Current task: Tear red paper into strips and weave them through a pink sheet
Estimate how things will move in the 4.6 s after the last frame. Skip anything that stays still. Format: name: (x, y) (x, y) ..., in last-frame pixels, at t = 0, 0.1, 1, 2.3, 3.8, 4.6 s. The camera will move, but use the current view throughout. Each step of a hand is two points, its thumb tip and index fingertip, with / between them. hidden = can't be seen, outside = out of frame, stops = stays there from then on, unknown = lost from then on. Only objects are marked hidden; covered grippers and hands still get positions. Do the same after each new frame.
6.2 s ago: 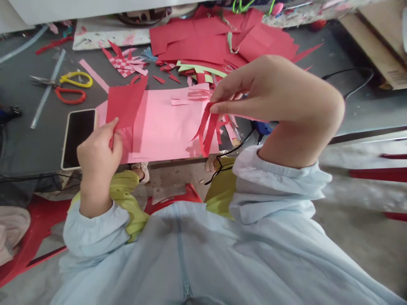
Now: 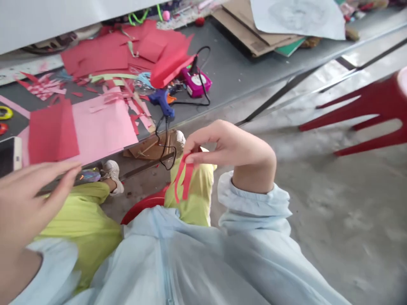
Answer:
red strips joined to a pink strip: (186, 176) (170, 175) (107, 149) (129, 141) (152, 143) (155, 142)
red paper sheet with a pointed corner: (53, 132) (53, 132) (50, 148) (54, 143) hidden hidden
large pink paper sheets: (99, 129) (99, 129) (99, 129) (98, 135) outside (13, 74)
right hand: (186, 162)/(190, 164) (168, 158)/(174, 161) (97, 131)/(108, 137) (117, 123)/(136, 130) (146, 121)/(152, 132) (149, 120)/(157, 131)

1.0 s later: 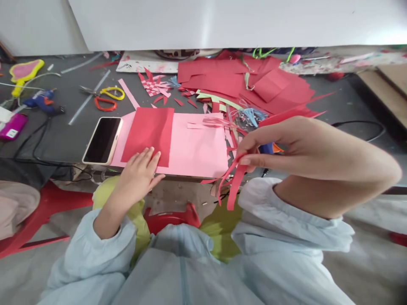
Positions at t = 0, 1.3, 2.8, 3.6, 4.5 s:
red strips joined to a pink strip: (234, 180) (286, 195) (313, 212) (316, 212) (328, 209)
large pink paper sheets: (188, 144) (189, 140) (153, 61) (170, 68) (181, 132)
left hand: (161, 172)/(157, 154) (151, 157)/(154, 149) (113, 108)/(107, 114) (132, 122)/(125, 129) (148, 161)/(151, 159)
right hand: (237, 159)/(236, 166) (295, 175)/(287, 181) (317, 183)/(306, 194) (322, 184)/(308, 193) (336, 187)/(316, 191)

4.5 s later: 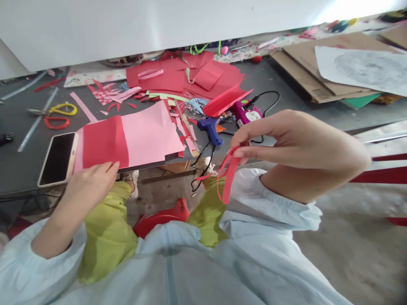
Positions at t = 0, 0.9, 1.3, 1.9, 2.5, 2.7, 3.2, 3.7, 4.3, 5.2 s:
red strips joined to a pink strip: (228, 172) (141, 160) (135, 156) (129, 147) (136, 148) (134, 150) (132, 147) stops
rectangular red paper sheet: (156, 76) (156, 76) (156, 76) (156, 76) (156, 76) (156, 76) (156, 76) (155, 75) (158, 38) (162, 73)
left hand: (110, 172)/(116, 169) (136, 143)/(139, 147) (135, 141)/(138, 147) (124, 138)/(124, 146) (126, 140)/(126, 148) (122, 142)/(122, 151) (132, 96)/(139, 102) (136, 94)/(143, 88) (128, 50)/(132, 43) (150, 86)/(153, 90)
right hand: (232, 154)/(231, 160) (142, 146)/(150, 148) (138, 142)/(143, 146) (142, 136)/(146, 140) (154, 134)/(154, 137) (159, 129)/(161, 132) (165, 123)/(167, 126) (162, 122)/(165, 125) (166, 122)/(168, 127) (169, 128)/(174, 137)

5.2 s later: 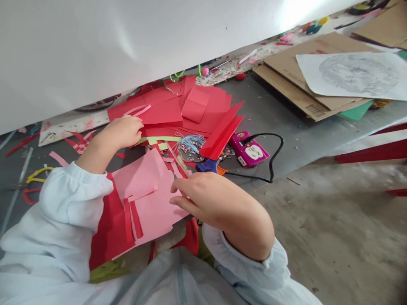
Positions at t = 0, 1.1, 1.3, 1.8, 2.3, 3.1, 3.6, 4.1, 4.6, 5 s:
left hand: (138, 131)/(141, 131) (138, 134)/(150, 132) (137, 130)/(149, 127) (137, 121)/(152, 118) (138, 120)/(151, 123) (139, 137)/(151, 132) (144, 129)/(153, 131) (139, 134)/(144, 133) (147, 142)/(151, 144) (147, 131)/(144, 141)
right hand: (173, 197)/(180, 202) (213, 151)/(216, 132) (212, 151)/(210, 140) (213, 151)/(213, 148) (188, 170)/(192, 169) (185, 173)/(189, 176) (186, 172)/(191, 174) (187, 172)/(191, 174) (187, 170)/(190, 172) (194, 165)/(196, 171)

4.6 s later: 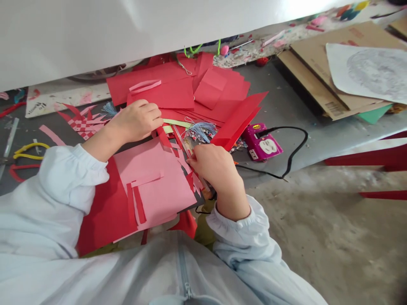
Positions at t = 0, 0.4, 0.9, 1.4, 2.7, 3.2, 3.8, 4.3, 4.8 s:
translucent hot glue stick: hidden hidden (208, 156) (196, 143) (211, 145) (214, 142) (204, 154) (198, 155) (196, 156)
short red paper strip: hidden (192, 155) (200, 153) (202, 152) (230, 170) stops
left hand: (152, 124)/(155, 127) (153, 111)/(149, 123) (150, 114)/(145, 127) (156, 170)/(159, 173) (234, 203)/(241, 183) (248, 190)/(251, 178) (193, 205)/(182, 191) (180, 200)/(172, 188) (161, 217)/(160, 210)
right hand: (194, 158)/(195, 161) (203, 153)/(204, 160) (209, 150)/(211, 157) (211, 149)/(213, 158) (226, 153)/(237, 166) (238, 154)/(244, 164) (216, 162)/(224, 172) (215, 162)/(209, 165) (202, 165)/(202, 169)

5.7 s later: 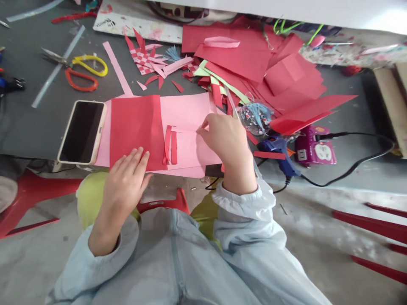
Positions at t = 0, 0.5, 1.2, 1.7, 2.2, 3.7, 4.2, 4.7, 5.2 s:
red strips joined to a pink strip: (172, 141) (172, 134) (202, 129) hidden hidden hidden hidden hidden hidden
red paper sheet with a pointed corner: (137, 132) (136, 133) (168, 127) (163, 132) (168, 132) (168, 130) stops
left hand: (150, 171)/(149, 154) (138, 172)/(147, 163) (144, 164)/(164, 157) (130, 146)/(143, 136) (160, 163)/(160, 163) (172, 179)/(162, 159) (169, 182)/(159, 161) (167, 181)/(159, 160) (164, 181)/(158, 161)
right hand: (203, 129)/(203, 129) (198, 134)/(202, 135) (207, 130)/(198, 109) (181, 135)/(177, 140) (179, 149)/(179, 151) (165, 152)/(171, 156) (162, 152)/(170, 157) stops

